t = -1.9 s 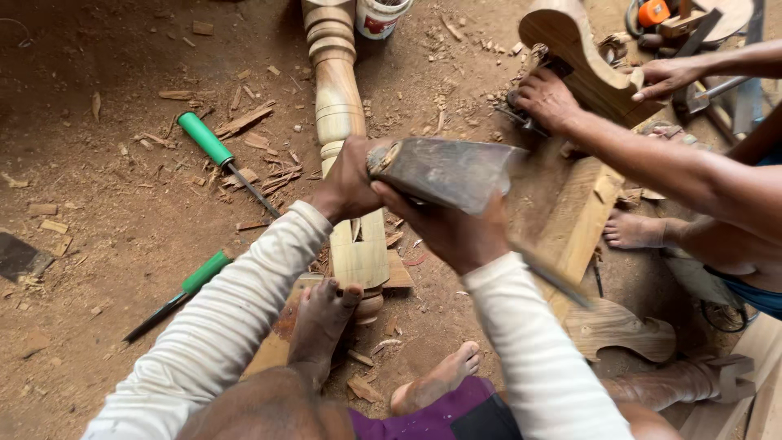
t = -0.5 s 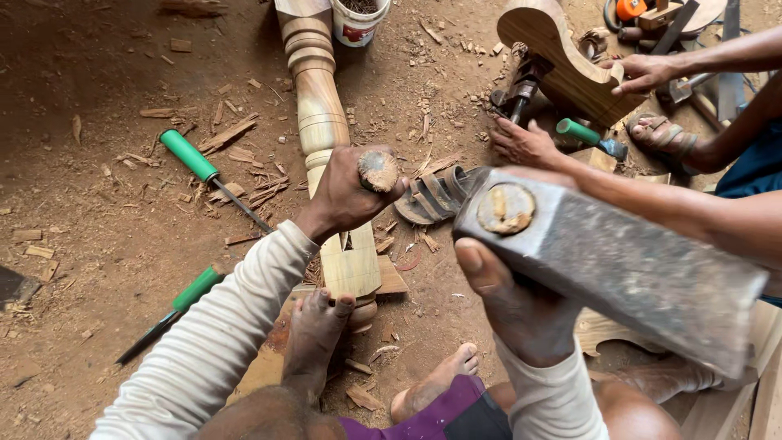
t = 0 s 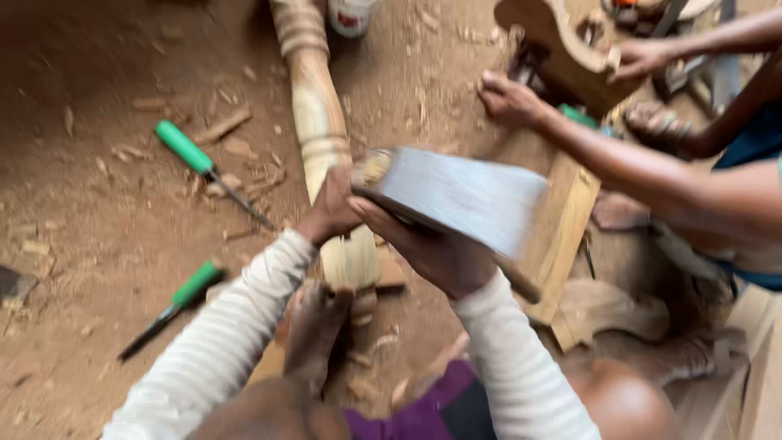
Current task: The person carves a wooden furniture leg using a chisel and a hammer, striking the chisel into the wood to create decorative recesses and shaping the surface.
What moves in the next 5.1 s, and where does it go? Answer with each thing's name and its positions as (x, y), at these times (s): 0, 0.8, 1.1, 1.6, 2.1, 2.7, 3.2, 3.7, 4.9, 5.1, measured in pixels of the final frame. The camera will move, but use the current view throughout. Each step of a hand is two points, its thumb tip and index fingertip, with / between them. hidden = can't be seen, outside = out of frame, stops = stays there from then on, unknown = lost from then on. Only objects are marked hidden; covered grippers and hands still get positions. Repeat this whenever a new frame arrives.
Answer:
steel-headed hammer with wooden handle: (450, 204) (504, 255) (516, 253) (516, 252) (517, 252) (516, 252) (514, 255) (516, 255) (473, 236) (531, 172)
wooden-handled chisel: (351, 196) (338, 159) (305, 170) (286, 205) (287, 191) (295, 175) (306, 179) (301, 174) (331, 176) (339, 171)
left hand: (369, 207)/(366, 196) (354, 148)/(348, 123) (350, 155)/(337, 160) (321, 187)/(309, 195) (320, 174)/(309, 180) (327, 158)/(316, 165) (341, 161)/(328, 166) (338, 154)/(324, 163) (359, 162)/(323, 149) (366, 163)/(358, 167)
right hand: (355, 216)/(371, 190) (457, 229)/(475, 206) (476, 227)/(491, 205) (476, 225)/(489, 206) (478, 225)/(490, 205) (476, 225)/(488, 204) (470, 227)/(485, 205) (473, 229)/(486, 207) (409, 223)/(435, 185) (397, 203)/(423, 145)

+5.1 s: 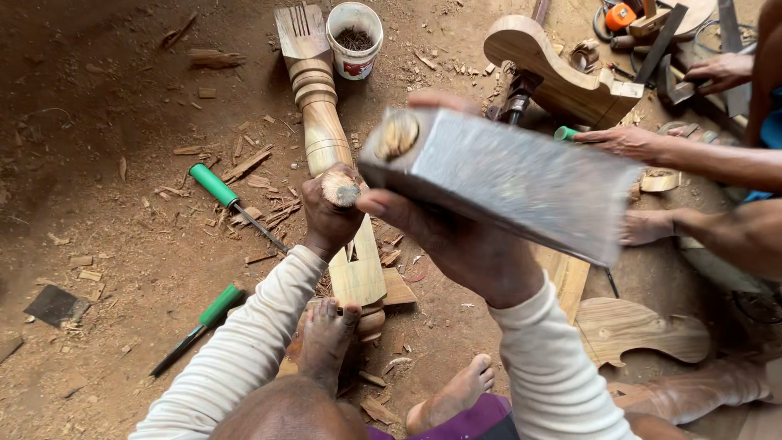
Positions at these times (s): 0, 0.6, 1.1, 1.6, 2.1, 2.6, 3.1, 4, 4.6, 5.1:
steel-headed hammer with wooden handle: (495, 183) (409, 196) (395, 184) (580, 23) (429, 159) (367, 178) (380, 177) (500, 253) (510, 261) (514, 261)
wooden-handled chisel: (342, 196) (349, 200) (348, 198) (359, 194) (351, 188) (328, 194) (345, 190) (344, 203) (310, 164) (305, 209)
left hand: (367, 187)/(360, 191) (392, 200)/(384, 178) (382, 192)/(381, 184) (388, 197)/(373, 194) (377, 191)/(368, 186) (358, 195)/(363, 188) (370, 197)/(372, 183) (377, 195)/(361, 197) (356, 153)/(339, 159) (338, 193)/(330, 203)
right hand: (372, 217)/(394, 164) (349, 229)/(348, 191) (334, 217)/(346, 186) (366, 165)/(384, 115) (343, 197)/(350, 154) (321, 223)/(333, 196) (326, 214)/(341, 184) (460, 231)/(472, 209) (472, 237)/(482, 218) (475, 237)/(485, 215)

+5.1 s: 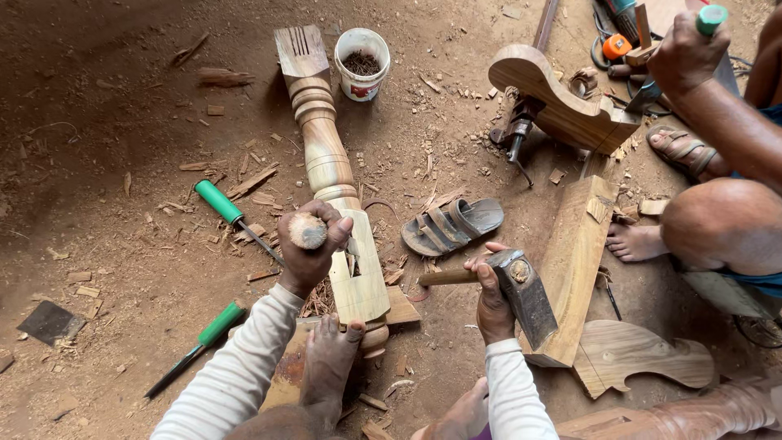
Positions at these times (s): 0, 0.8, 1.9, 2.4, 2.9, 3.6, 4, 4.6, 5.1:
steel-headed hammer with wooden handle: (519, 291) (520, 289) (377, 215) (600, 113) (443, 210) (456, 293) (503, 292) (527, 299) (525, 301)
wooden-handled chisel: (315, 235) (313, 230) (330, 216) (360, 236) (357, 233) (367, 266) (362, 298) (300, 271) (304, 272)
left hand: (347, 219)/(339, 229) (343, 214)/(336, 222) (368, 220)/(365, 201) (390, 231)/(371, 238) (383, 237)/(375, 229) (390, 261)/(373, 260) (398, 296)/(371, 296) (336, 255)/(318, 270) (342, 255)/(326, 269)
right hand: (481, 265)/(491, 244) (480, 267)/(489, 247) (333, 239)/(339, 210) (443, 182)/(456, 162) (342, 248)/(346, 205) (402, 280)/(423, 240) (461, 273)/(471, 249) (491, 276)/(494, 256) (488, 277)/(491, 259)

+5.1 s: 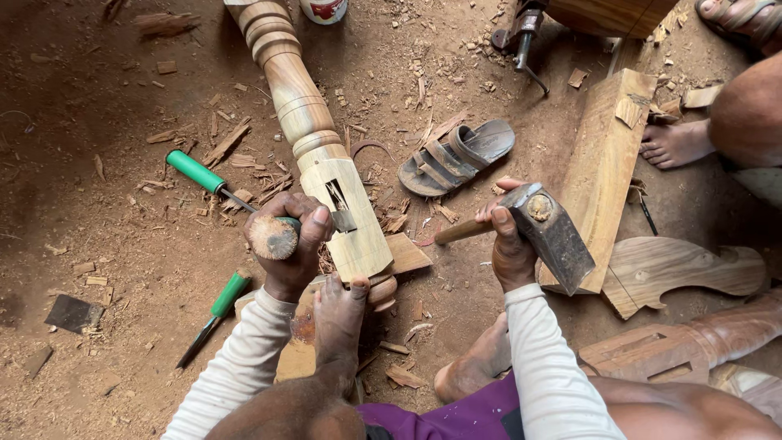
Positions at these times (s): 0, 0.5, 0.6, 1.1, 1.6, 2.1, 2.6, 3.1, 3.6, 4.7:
steel-headed hammer with wooden handle: (544, 232) (531, 234) (527, 233) (472, 231) (360, 217) hidden (479, 272) (386, 221) (503, 240) (483, 254)
wooden-handled chisel: (283, 235) (294, 221) (293, 220) (338, 208) (332, 207) (355, 200) (353, 198) (345, 193) (307, 147) (323, 202)
left hand: (323, 210)/(309, 227) (335, 198)/(324, 213) (332, 199)/(319, 210) (372, 189)/(355, 197) (362, 194)/(374, 191) (387, 195)/(364, 206) (384, 197)/(365, 199) (366, 199)/(369, 184) (336, 126)/(332, 142) (357, 189)/(346, 200)
right hand: (498, 210)/(504, 185) (479, 213)/(489, 185) (474, 212)/(484, 184) (388, 237)/(422, 172) (323, 258)/(315, 214) (314, 297)/(335, 221) (311, 305)/(337, 202) (342, 255)/(336, 224) (449, 225)/(462, 187) (419, 239)/(444, 183)

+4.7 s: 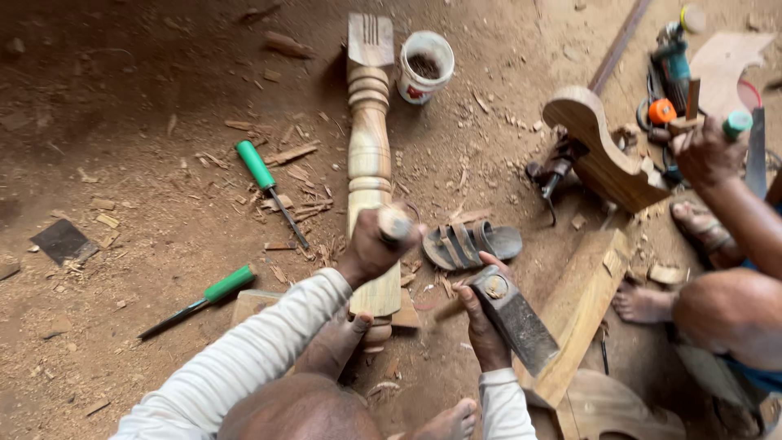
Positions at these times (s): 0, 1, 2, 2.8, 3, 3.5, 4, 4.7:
steel-headed hammer with wooden handle: (506, 315) (454, 227) (538, 320) (523, 321) (522, 321) (506, 269) (413, 163) (554, 189)
wooden-handled chisel: (390, 227) (402, 216) (355, 220) (345, 200) (346, 201) (367, 193) (362, 219) (386, 199)
left hand: (423, 227)/(408, 233) (428, 240)/(426, 216) (395, 222)/(380, 231) (378, 192)/(367, 202) (380, 193)/(368, 203) (396, 189)/(385, 197) (391, 198)/(381, 174) (410, 197)/(399, 194)
right hand: (460, 285)/(485, 250) (395, 246)/(403, 219) (507, 296)/(512, 272) (480, 302)/(488, 272) (480, 304)/(488, 273) (429, 267)/(450, 230) (353, 193)/(363, 174) (406, 188)/(425, 153)

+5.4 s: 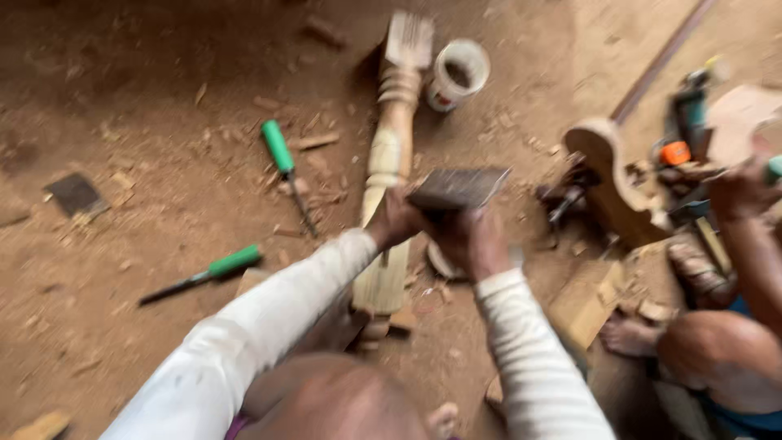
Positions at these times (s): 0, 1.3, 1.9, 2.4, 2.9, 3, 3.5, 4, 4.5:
steel-headed hammer with wooden handle: (459, 192) (535, 322) (551, 250) (595, 173) (625, 225) (579, 252) (556, 301) (527, 333) (523, 327)
wooden-handled chisel: (406, 205) (380, 197) (398, 209) (406, 211) (414, 215) (417, 213) (386, 232) (379, 211) (381, 212)
left hand: (437, 217)/(440, 208) (412, 195)/(403, 192) (430, 207)/(419, 209) (429, 214)/(417, 212) (442, 219)/(426, 215) (438, 223)/(431, 208) (416, 231)/(404, 234) (413, 206)/(401, 216) (416, 208)/(402, 216)
right hand: (413, 213)/(433, 190) (504, 300)/(509, 271) (448, 241)/(506, 168) (432, 214)/(456, 171) (480, 220)/(535, 150) (460, 193)/(500, 152) (480, 273)/(538, 217) (491, 301)/(503, 279) (486, 299)/(502, 273)

